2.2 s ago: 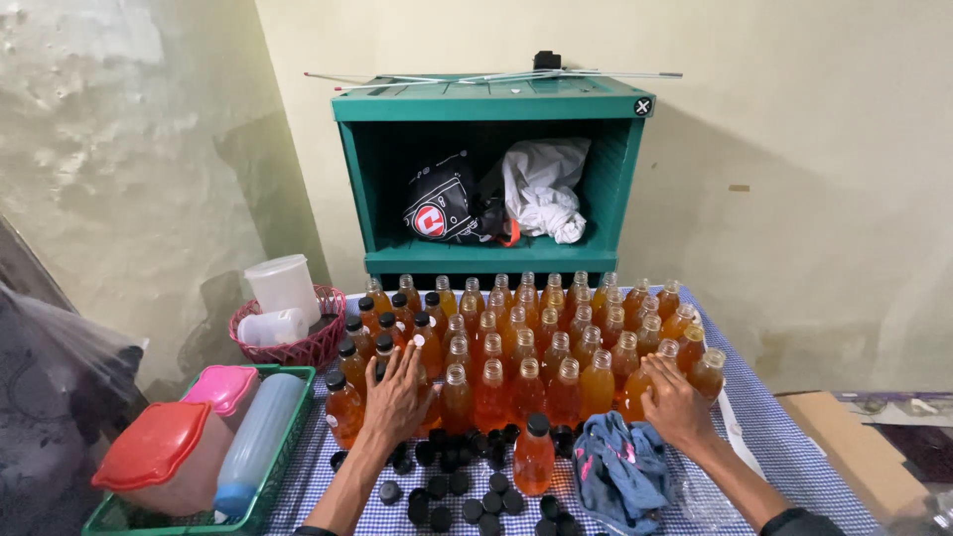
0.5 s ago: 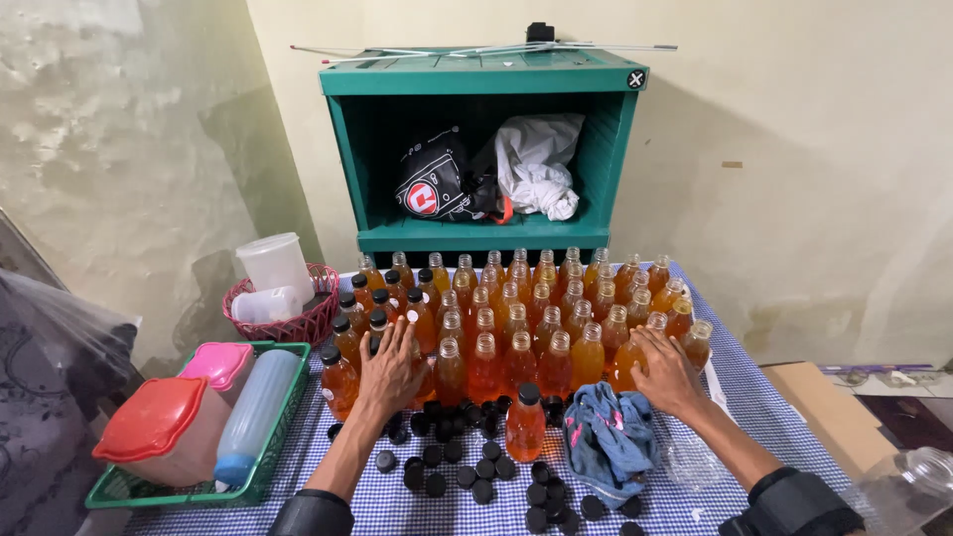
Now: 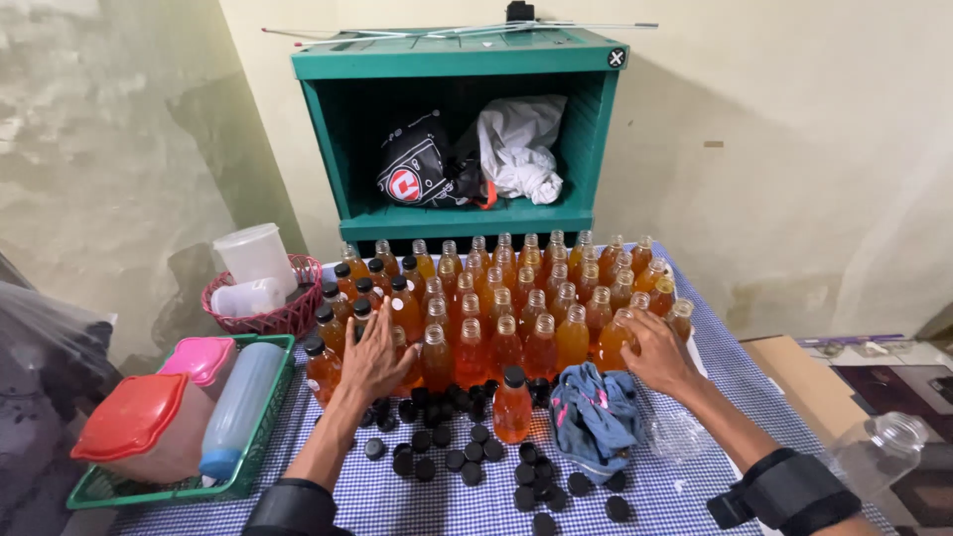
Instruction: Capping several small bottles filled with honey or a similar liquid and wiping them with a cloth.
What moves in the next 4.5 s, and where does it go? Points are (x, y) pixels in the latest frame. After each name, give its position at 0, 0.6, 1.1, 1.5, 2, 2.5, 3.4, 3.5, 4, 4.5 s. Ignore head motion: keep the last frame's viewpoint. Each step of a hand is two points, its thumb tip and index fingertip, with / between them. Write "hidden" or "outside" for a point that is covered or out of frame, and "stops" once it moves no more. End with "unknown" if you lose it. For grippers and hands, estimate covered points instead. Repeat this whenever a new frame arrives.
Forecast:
left hand: (417, 346)/(384, 299) (488, 353)/(486, 334) (519, 386)/(530, 370) (519, 389)/(528, 371) (522, 392)/(530, 371) (519, 393)/(528, 373) (520, 396)/(528, 376) (521, 396)/(528, 374) (519, 392)/(526, 373) (511, 394)/(525, 369)
right hand: (628, 343)/(622, 315) (666, 377)/(666, 366) (652, 385)/(656, 374) (690, 400)/(681, 392) (740, 457)/(735, 429) (744, 459)/(738, 442) (750, 460)/(743, 451) (747, 457)/(742, 444) (682, 395)/(667, 388) (618, 387)/(617, 379)

